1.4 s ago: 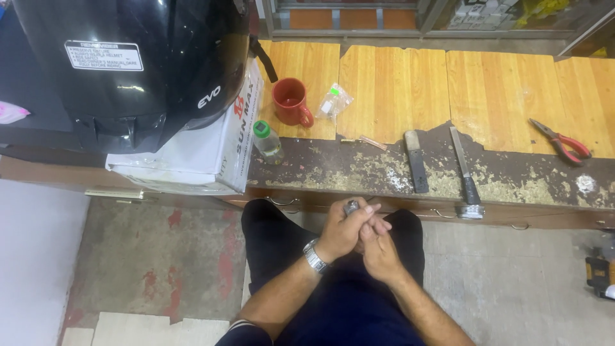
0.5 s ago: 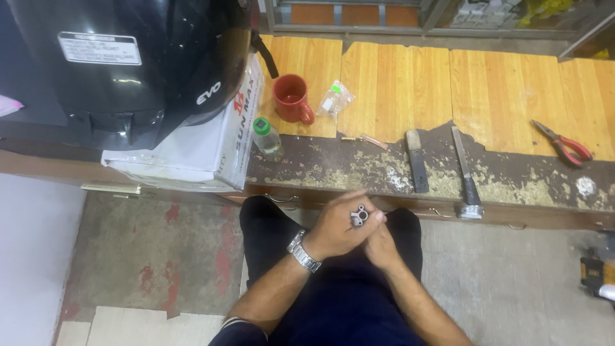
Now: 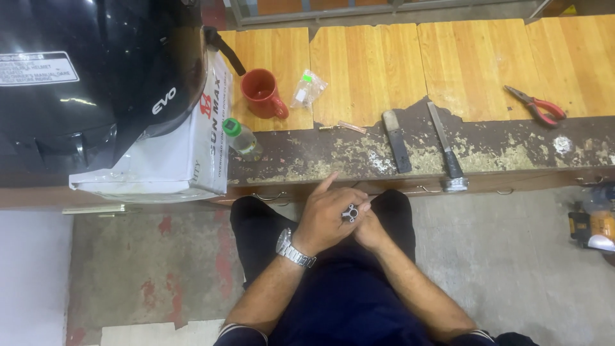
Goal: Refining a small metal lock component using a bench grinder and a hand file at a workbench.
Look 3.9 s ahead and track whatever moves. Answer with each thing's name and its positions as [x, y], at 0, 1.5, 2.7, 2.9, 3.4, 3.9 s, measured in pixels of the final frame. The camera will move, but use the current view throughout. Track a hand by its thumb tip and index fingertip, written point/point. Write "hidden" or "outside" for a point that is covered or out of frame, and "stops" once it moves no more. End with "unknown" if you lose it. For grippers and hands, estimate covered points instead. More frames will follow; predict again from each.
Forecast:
silver cylindrical metal lock component: [351, 213] [335, 204] [325, 195] [330, 198] [337, 198] [345, 174]
left hand: [371, 205]/[363, 207] [361, 206]/[367, 226] [350, 193]/[340, 214] [356, 199]/[345, 222] [365, 203]/[372, 225] [359, 184]/[358, 171]
right hand: [356, 194]/[332, 211] [347, 209]/[350, 239] [355, 219]/[336, 210] [359, 228]/[349, 243] [360, 216]/[342, 206] [355, 192]/[339, 202]

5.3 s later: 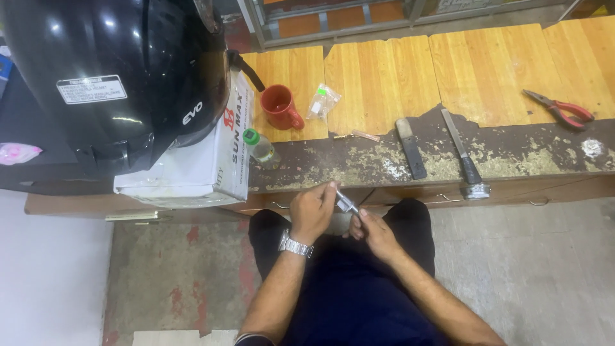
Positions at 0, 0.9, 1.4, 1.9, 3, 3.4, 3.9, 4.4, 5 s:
silver cylindrical metal lock component: [346, 204] [351, 204] [359, 209] [356, 211] [348, 215] [350, 214] [341, 215] [339, 218] [338, 232]
left hand: [332, 184]/[339, 187] [332, 186]/[346, 181] [330, 184]/[330, 172] [314, 178]/[320, 190] [327, 199]/[329, 197] [313, 193]/[318, 198] [320, 208]/[322, 202] [318, 209]/[318, 206] [315, 233]/[316, 233]
right hand: [361, 208]/[357, 227] [367, 211]/[357, 227] [373, 211]/[378, 230] [373, 212]/[376, 232] [365, 214]/[369, 235] [367, 214]/[370, 234] [358, 220]/[356, 240] [356, 220]/[358, 239] [356, 224]/[362, 243]

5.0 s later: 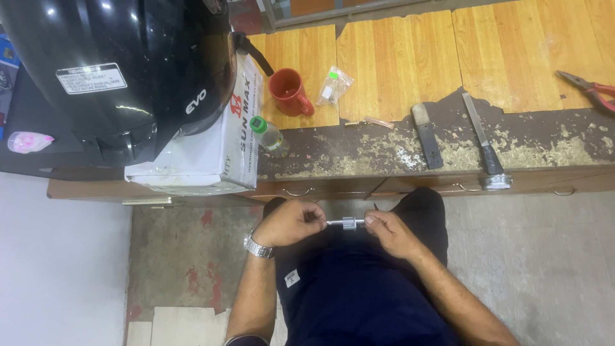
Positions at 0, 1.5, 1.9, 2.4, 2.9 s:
silver cylindrical metal lock component: [348, 223] [355, 211] [351, 219] [375, 206] [372, 198]
left hand: [325, 225]/[325, 224] [331, 209]/[331, 204] [328, 220]/[329, 217] [310, 200]/[311, 203] [371, 197]/[379, 185]
right hand: [367, 215]/[373, 234] [375, 210]/[375, 229] [370, 219]/[379, 232] [396, 204]/[395, 225] [381, 201]/[382, 220]

